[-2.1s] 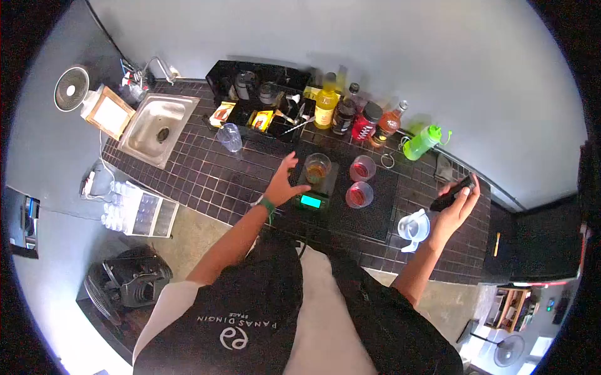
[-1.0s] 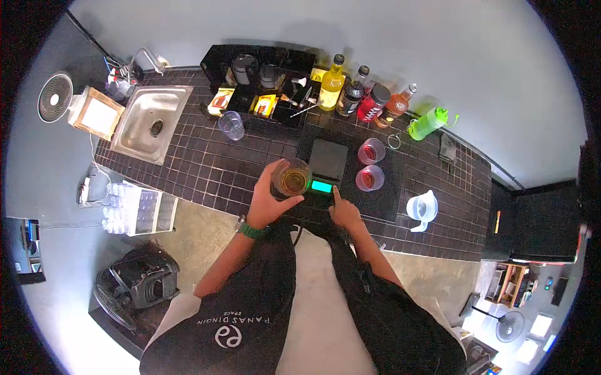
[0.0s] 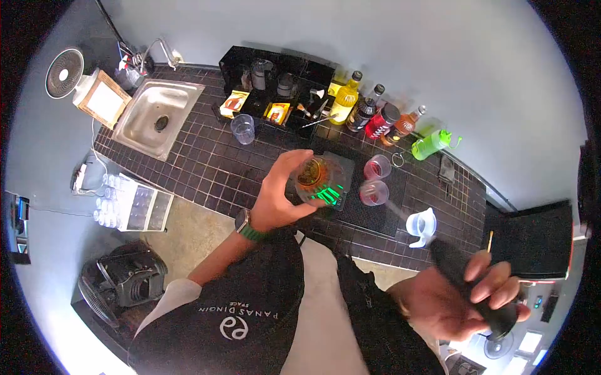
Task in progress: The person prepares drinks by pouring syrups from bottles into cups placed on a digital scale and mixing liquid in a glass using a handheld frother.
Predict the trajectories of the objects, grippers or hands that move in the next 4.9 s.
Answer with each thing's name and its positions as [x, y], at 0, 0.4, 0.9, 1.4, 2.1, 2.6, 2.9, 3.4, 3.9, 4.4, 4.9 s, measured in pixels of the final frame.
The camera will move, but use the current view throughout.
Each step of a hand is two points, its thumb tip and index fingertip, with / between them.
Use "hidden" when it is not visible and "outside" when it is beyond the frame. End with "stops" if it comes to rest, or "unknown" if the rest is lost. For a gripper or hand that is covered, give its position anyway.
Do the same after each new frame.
clear cup with amber liquid: [319, 179] [312, 198] [296, 206] [302, 213] [295, 201] [308, 186] [318, 184] [310, 188] [309, 192] [315, 209] [356, 219]
black handheld frother: [470, 286] [364, 252] [339, 267] [340, 283] [335, 262] [355, 256] [362, 251] [355, 257] [352, 260] [363, 278] [410, 284]
left hand: [320, 201]/[310, 153] [317, 220]/[303, 168] [302, 226]/[283, 176] [307, 233]/[291, 184] [304, 218]/[276, 173] [316, 208]/[292, 159] [323, 204]/[303, 155] [318, 207]/[294, 160] [311, 213]/[298, 160] [308, 235]/[311, 176] [353, 236]/[349, 196]
right hand: [480, 342]/[528, 312] [356, 291]/[423, 257] [329, 306]/[395, 278] [324, 313]/[384, 297] [315, 291]/[336, 269] [332, 277]/[376, 260] [336, 272]/[393, 261] [332, 278]/[381, 271] [328, 280]/[376, 272] [336, 294]/[389, 288] [381, 303]/[436, 293]

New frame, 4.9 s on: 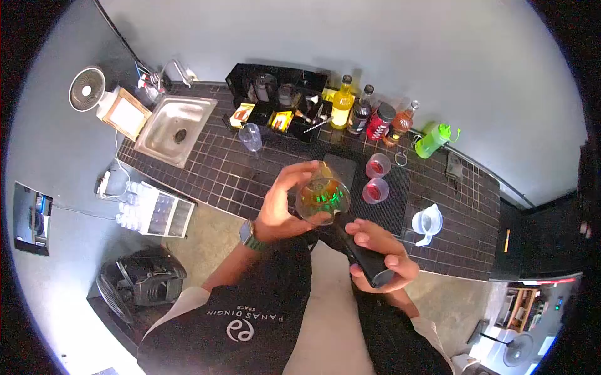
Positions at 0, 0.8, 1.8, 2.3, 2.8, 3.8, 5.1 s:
clear cup with amber liquid: [322, 196] [349, 207] [354, 207] [353, 203] [348, 201] [341, 203] [339, 205]
black handheld frother: [362, 251] [392, 261] [397, 266] [395, 261] [390, 259] [394, 233] [378, 240]
left hand: [326, 216]/[310, 174] [351, 223]/[337, 188] [352, 223]/[344, 189] [351, 219]/[345, 182] [348, 222]/[341, 178] [342, 221]/[335, 185] [339, 223]/[332, 185]
right hand: [340, 273]/[385, 258] [370, 279]/[412, 266] [371, 284]/[414, 273] [368, 279]/[412, 265] [365, 277]/[407, 260] [372, 246]/[415, 225] [357, 255]/[394, 234]

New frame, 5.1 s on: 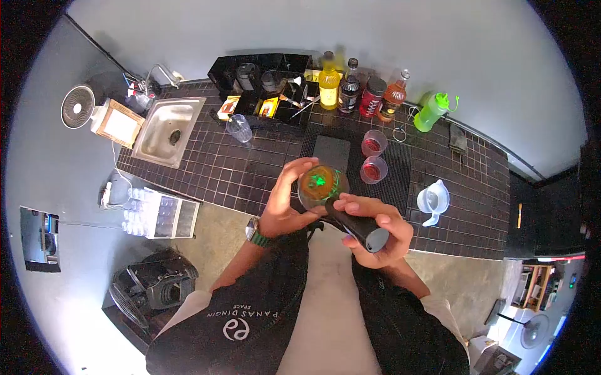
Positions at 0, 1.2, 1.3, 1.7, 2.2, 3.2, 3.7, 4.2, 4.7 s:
clear cup with amber liquid: [321, 187] [317, 187] [314, 188] [312, 188] [307, 184] [310, 185] [315, 188] [315, 192] [315, 193]
left hand: [324, 207]/[309, 164] [323, 209]/[306, 164] [325, 209]/[304, 166] [326, 205]/[298, 172] [322, 202]/[291, 175] [321, 201]/[294, 173] [319, 203]/[300, 169] [324, 211]/[300, 175] [325, 212]/[300, 177]
right hand: [336, 243]/[373, 215] [335, 243]/[371, 215] [335, 244]/[371, 216] [337, 246]/[373, 219] [335, 249]/[370, 223] [329, 251]/[362, 224] [336, 244]/[374, 218] [339, 246]/[381, 218] [337, 249]/[377, 221]

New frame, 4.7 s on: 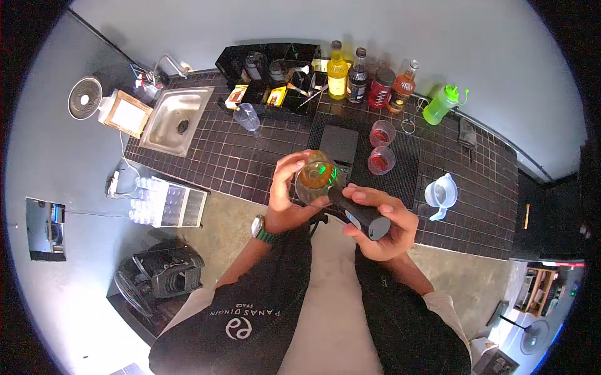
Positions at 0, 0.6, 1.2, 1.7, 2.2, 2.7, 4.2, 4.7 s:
clear cup with amber liquid: [319, 179] [326, 175] [328, 178] [335, 177] [342, 184] [336, 178] [257, 166] [247, 157]
black handheld frother: [360, 213] [366, 212] [369, 212] [399, 215] [412, 209] [413, 193] [237, 153] [450, 112]
left hand: [329, 199]/[303, 161] [333, 195]/[310, 158] [335, 197]/[314, 161] [339, 196]/[321, 159] [344, 204]/[334, 162] [338, 198]/[328, 155] [265, 186]/[249, 147] [258, 174]/[237, 140]
right hand: [339, 235]/[380, 206] [347, 232]/[386, 203] [350, 231]/[389, 203] [376, 235]/[429, 207] [405, 231]/[449, 198] [414, 218]/[457, 184] [243, 188]/[277, 138] [482, 127]/[487, 118]

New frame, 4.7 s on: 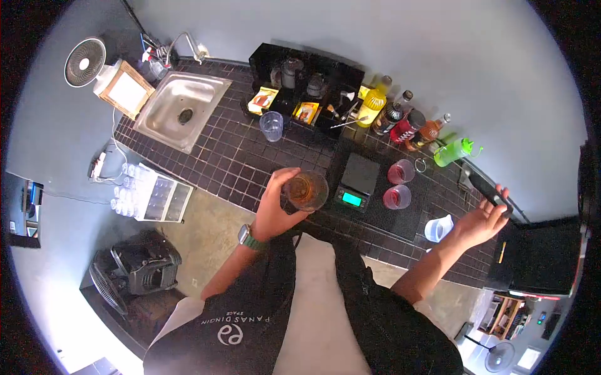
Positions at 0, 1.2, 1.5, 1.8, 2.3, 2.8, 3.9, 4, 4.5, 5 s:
clear cup with amber liquid: [305, 190] [351, 171] [355, 171] [358, 173] [356, 179] [355, 208] [371, 222] [381, 218] [416, 218] [407, 212]
black handheld frother: [488, 192] [459, 149] [454, 149] [452, 150] stops
left hand: [312, 209]/[297, 170] [342, 196]/[337, 157] [346, 196]/[340, 157] [348, 197]/[345, 157] [347, 201]/[345, 161] [346, 230]/[347, 184] [324, 205]/[323, 185] [330, 204]/[330, 185] [342, 198]/[345, 184] [338, 200]/[339, 188]
right hand: [506, 208]/[508, 199] [454, 144]/[463, 142] [448, 145]/[458, 142] [448, 145]/[462, 142] [431, 191]/[440, 187] [337, 229]/[358, 186] [348, 239]/[377, 199] [353, 236]/[382, 198] [381, 237]/[405, 190] [379, 235]/[400, 188]

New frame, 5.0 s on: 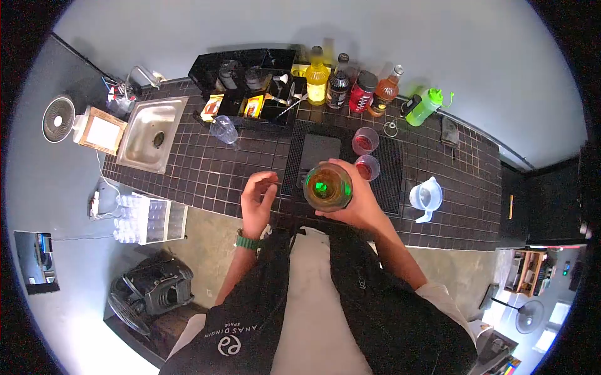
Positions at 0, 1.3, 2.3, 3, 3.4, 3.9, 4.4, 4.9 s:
clear cup with amber liquid: [327, 187] [402, 148] stops
plastic cup with red syrup: [367, 168] [367, 168] [391, 173] [398, 172] stops
plastic cup with red syrup: [365, 142] [365, 142] [365, 142] [365, 142] [363, 138] [356, 169] [393, 199] [394, 198]
left hand: [275, 187]/[272, 174] [282, 203]/[278, 194] [277, 201]/[274, 197] stops
right hand: [318, 217]/[331, 160] [389, 153]/[411, 143] [378, 176]/[403, 169] [358, 182]/[374, 168] [354, 143]/[372, 123] [348, 178]/[368, 153] [384, 202]/[410, 189] [383, 202]/[414, 192]

